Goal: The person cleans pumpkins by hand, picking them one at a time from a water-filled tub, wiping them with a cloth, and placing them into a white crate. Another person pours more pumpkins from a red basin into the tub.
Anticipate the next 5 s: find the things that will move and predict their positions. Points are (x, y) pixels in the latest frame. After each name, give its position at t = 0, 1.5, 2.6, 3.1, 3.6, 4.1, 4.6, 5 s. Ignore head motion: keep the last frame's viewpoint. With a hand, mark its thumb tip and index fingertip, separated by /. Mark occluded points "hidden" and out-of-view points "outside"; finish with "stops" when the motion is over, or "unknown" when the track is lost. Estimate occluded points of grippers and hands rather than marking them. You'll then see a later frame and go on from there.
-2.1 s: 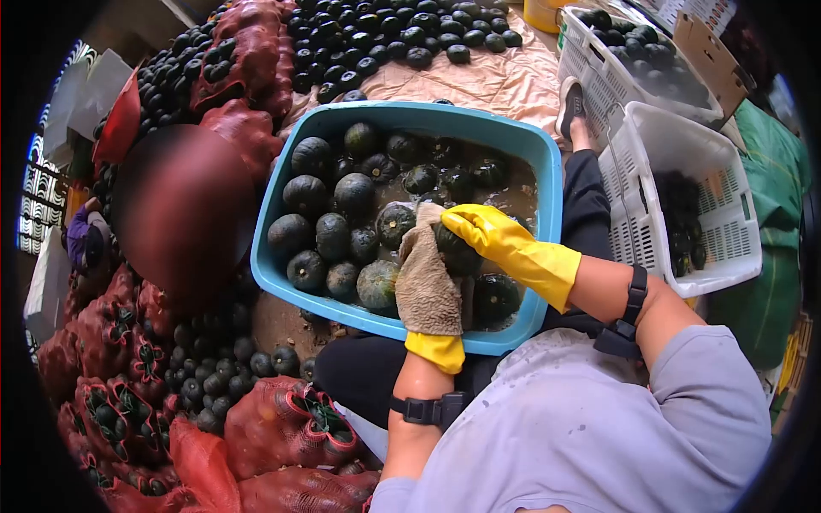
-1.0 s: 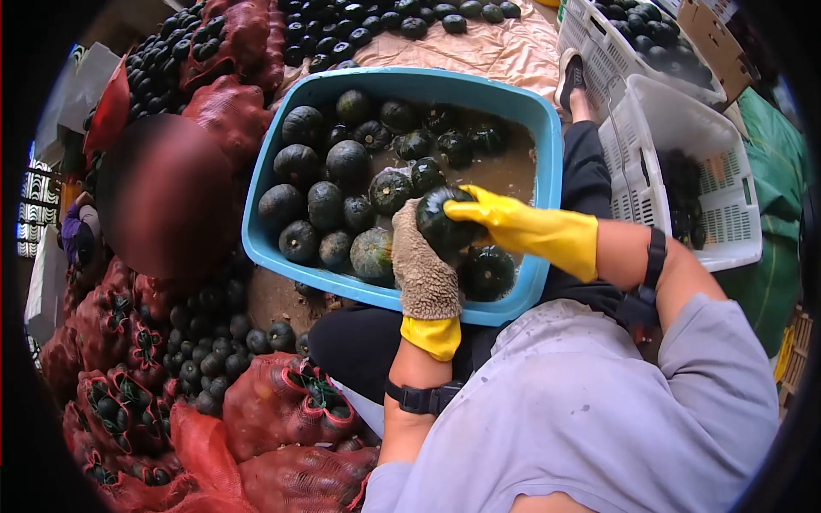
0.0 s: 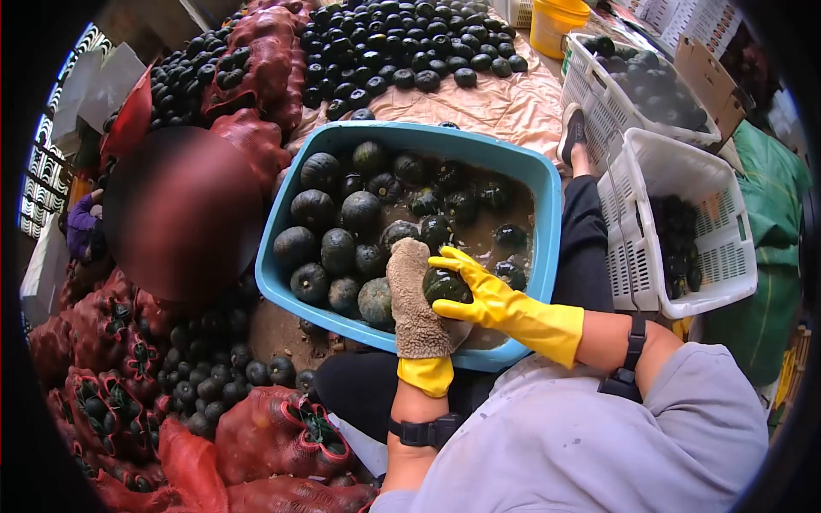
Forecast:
beige fuzzy cloth: (416, 305) (425, 315) (418, 306) (422, 301) (434, 299) (419, 309) stops
dark green pumpkin: (445, 289) (444, 271) hidden (462, 275) (449, 229) (445, 277) (441, 263) (440, 263)
left hand: (456, 272)/(422, 249) (461, 277)/(434, 251) (411, 259)/(409, 254) (453, 271)/(423, 245) (469, 264)/(438, 226) (473, 283)/(435, 249) (464, 269)/(424, 245) (454, 261)/(429, 239)
right hand: (437, 308)/(433, 259) (445, 288)/(448, 246) (497, 340)/(477, 326) (461, 277)/(452, 249) (432, 236)/(449, 197) (443, 248)/(432, 235) (437, 275)/(445, 233) (441, 275)/(451, 223)

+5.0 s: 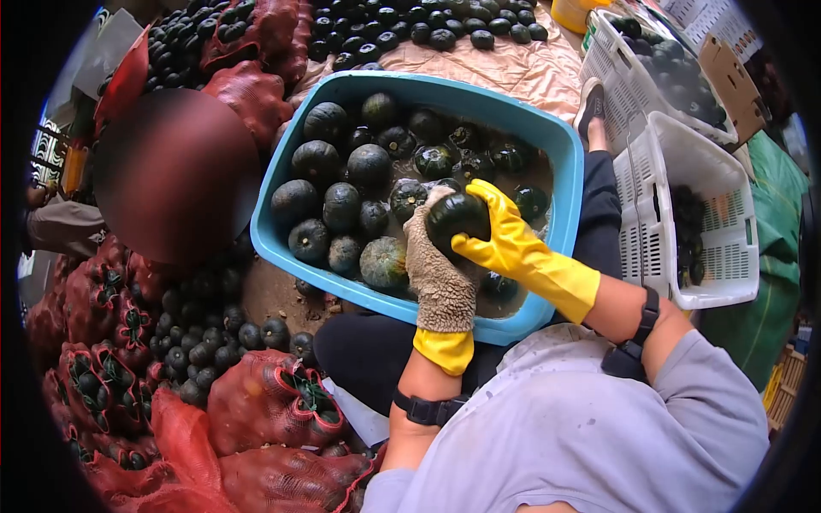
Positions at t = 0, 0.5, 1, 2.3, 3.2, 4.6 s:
beige fuzzy cloth: (439, 277) (444, 273) (445, 269) (454, 267) (455, 269) (434, 276)
dark green pumpkin: (457, 224) (460, 214) (476, 158) hidden hidden hidden
mottled green pumpkin: (384, 262) (384, 262) (384, 262) hidden (468, 189) (461, 236)
left hand: (474, 224)/(447, 198) (470, 234)/(433, 199) (436, 232)/(458, 235) (492, 251)/(485, 251) (500, 235)/(463, 188) (479, 236)/(453, 209)
right hand: (456, 238)/(470, 182) (447, 237)/(464, 177) (498, 112)/(463, 132) (476, 243)/(472, 203) (452, 195)/(471, 160) (470, 226)/(459, 201)

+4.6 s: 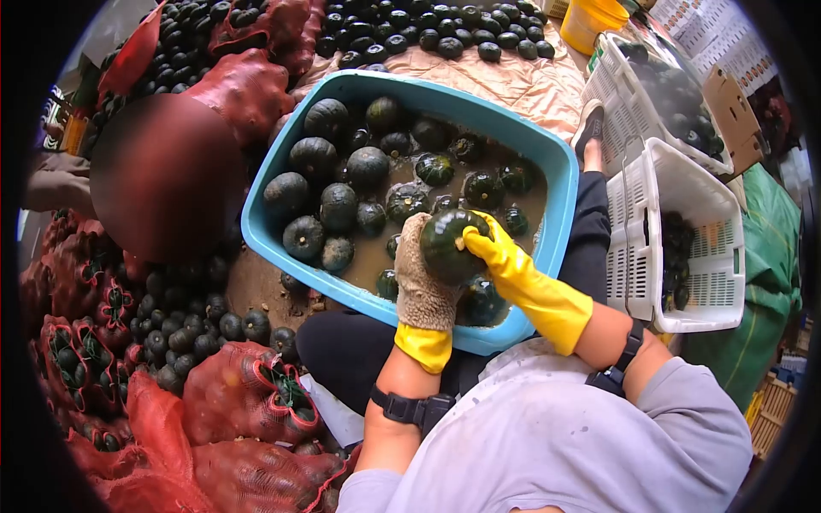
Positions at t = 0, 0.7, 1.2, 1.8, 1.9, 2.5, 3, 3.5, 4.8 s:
beige fuzzy cloth: (423, 282) (434, 271) (410, 276) (428, 292) (419, 281) (414, 273) (396, 285) (406, 274) (426, 270)
mottled green pumpkin: (454, 245) (473, 229) (454, 254) (450, 241) (455, 256) (453, 260) hidden hidden hidden
green pumpkin with yellow patch: (482, 301) (482, 301) (482, 301) (482, 301) (482, 301) (482, 301) (482, 301) hidden (458, 244)
left hand: (471, 246)/(447, 217) (468, 246)/(449, 200) (471, 247)/(454, 215) (476, 253)/(439, 220) (460, 248)/(444, 220) (443, 231)/(427, 220) (401, 238)/(403, 231) (391, 224)/(401, 223) (463, 237)/(448, 220)
right hand: (464, 236)/(454, 211) (465, 228)/(485, 203) (456, 257)/(448, 222) (448, 252)/(457, 205) (452, 282)/(451, 216) (457, 245)/(444, 225) (481, 213)/(467, 184) (475, 325)/(460, 294) (442, 244)/(449, 211)

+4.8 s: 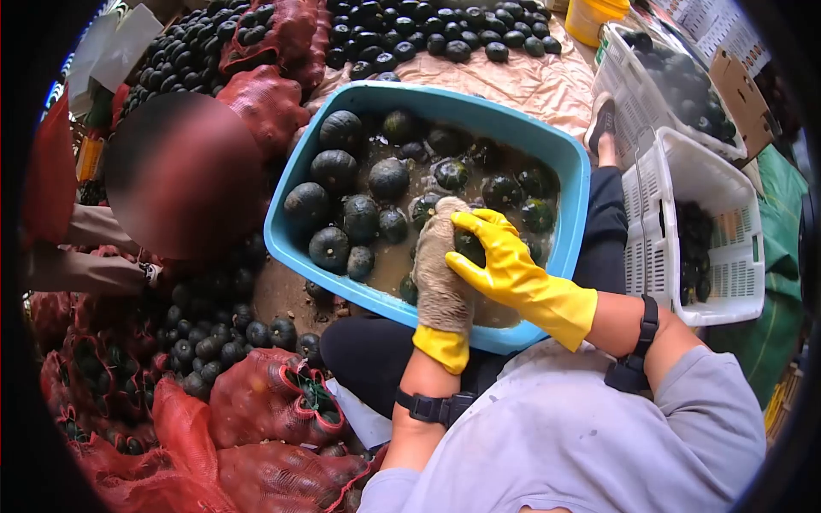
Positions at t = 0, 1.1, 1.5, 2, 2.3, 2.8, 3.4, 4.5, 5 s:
beige fuzzy cloth: (443, 272) (447, 289) (446, 290) (456, 277) (455, 287) (472, 302) (474, 300) (494, 302) (492, 313)
green pumpkin with yellow patch: (472, 246) (469, 241) (466, 241) (486, 222) (491, 264) (540, 235) (535, 218) (566, 215) (560, 216)
left hand: (477, 238)/(462, 224) (485, 250)/(451, 223) (479, 252)/(444, 223) (495, 236)/(456, 207) (470, 225)/(476, 223) (504, 289)/(483, 248) (505, 277)/(505, 263) (518, 272)/(513, 254) (518, 291)/(506, 271)
right hand: (457, 246)/(462, 215) (468, 243)/(470, 214) (459, 256)/(471, 211) (471, 238)/(497, 191) (483, 259)/(483, 232) (569, 202)/(523, 210) (565, 194)/(527, 194) (567, 208)/(536, 198) (587, 197)/(539, 193)

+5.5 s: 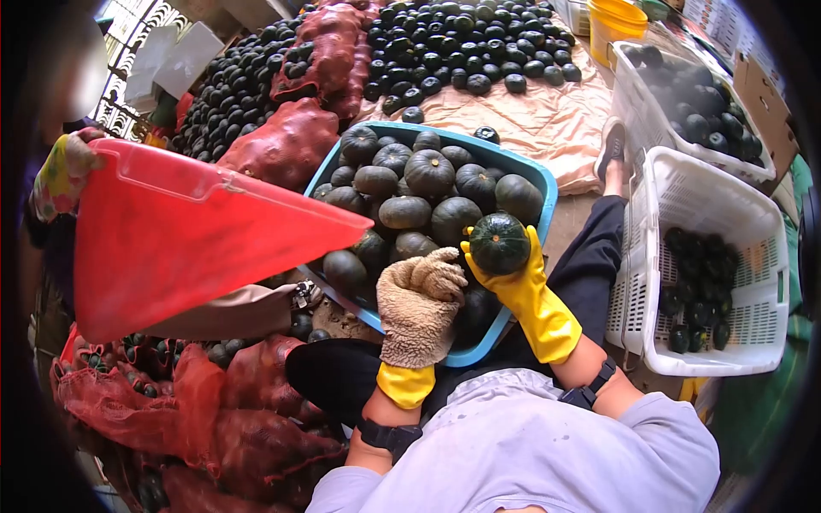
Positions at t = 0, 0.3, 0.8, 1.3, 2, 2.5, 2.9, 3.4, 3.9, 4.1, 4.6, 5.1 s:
beige fuzzy cloth: (418, 305) (411, 296) (362, 304) (394, 322) (466, 304) (433, 300) (404, 287) (400, 304) (396, 309) (389, 306) stops
dark green pumpkin: (476, 309) (476, 309) (476, 309) (461, 313) (505, 255) (438, 228) (419, 286) (416, 272) (421, 288) (416, 289) (520, 250) hidden
left hand: (447, 276)/(452, 260) (448, 268)/(446, 245) (396, 286)/(395, 262) (422, 319)/(426, 295) (496, 298)/(495, 291) (474, 274)/(456, 237) (452, 277)/(432, 235) (442, 281)/(417, 250) (440, 294)/(413, 263) (435, 291)/(413, 264) (387, 273)/(410, 279) (407, 283)/(409, 263)
right hand: (535, 225)/(489, 221) (528, 227)/(486, 224) (425, 131)/(415, 89) (470, 325)/(457, 296) (538, 227)/(496, 228) (432, 250)/(447, 214) (419, 285)/(416, 244) (420, 276)/(425, 235) (422, 306)/(430, 258) (426, 283)/(431, 264) (551, 250)/(519, 225) (447, 328)/(448, 304)

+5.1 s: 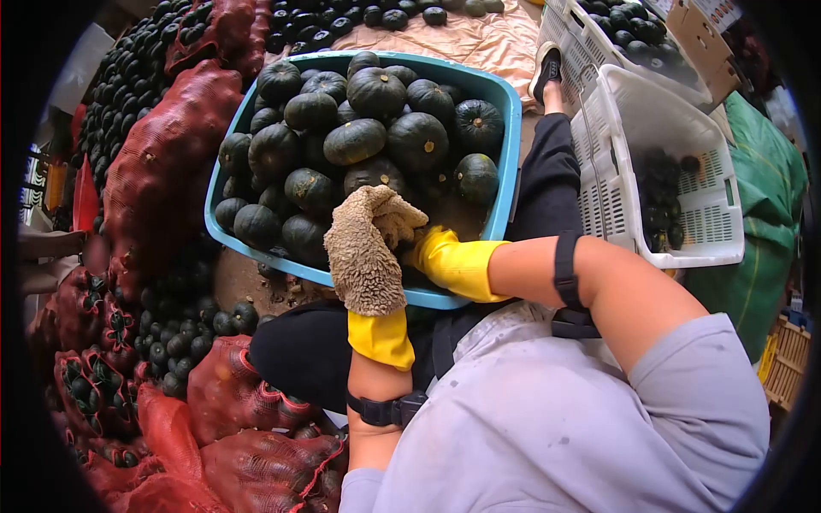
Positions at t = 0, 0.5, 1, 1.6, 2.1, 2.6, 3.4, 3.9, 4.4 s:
beige fuzzy cloth: (369, 249) (356, 256) (360, 257) (387, 229) (370, 233) (359, 239) (365, 246) (374, 238) (358, 247)
dark green pumpkin: (437, 255) (436, 238) (435, 218) (416, 203) (410, 224) (386, 213) (379, 208) (391, 199) (481, 231)
left hand: (386, 217)/(384, 191) (376, 222)/(366, 205) (373, 210)/(371, 193) (444, 193)/(421, 157) (423, 213)/(398, 173) (424, 225)/(368, 177) (413, 205)/(375, 171) (404, 196)/(385, 169) (337, 202)/(380, 196)
right hand: (419, 270)/(410, 244) (426, 280)/(426, 252) (448, 175)/(418, 193) (412, 202)/(416, 159) (410, 213)/(398, 181) (399, 241)/(385, 172) (394, 233)/(389, 159) (399, 216)/(401, 161) (486, 166)/(460, 192)

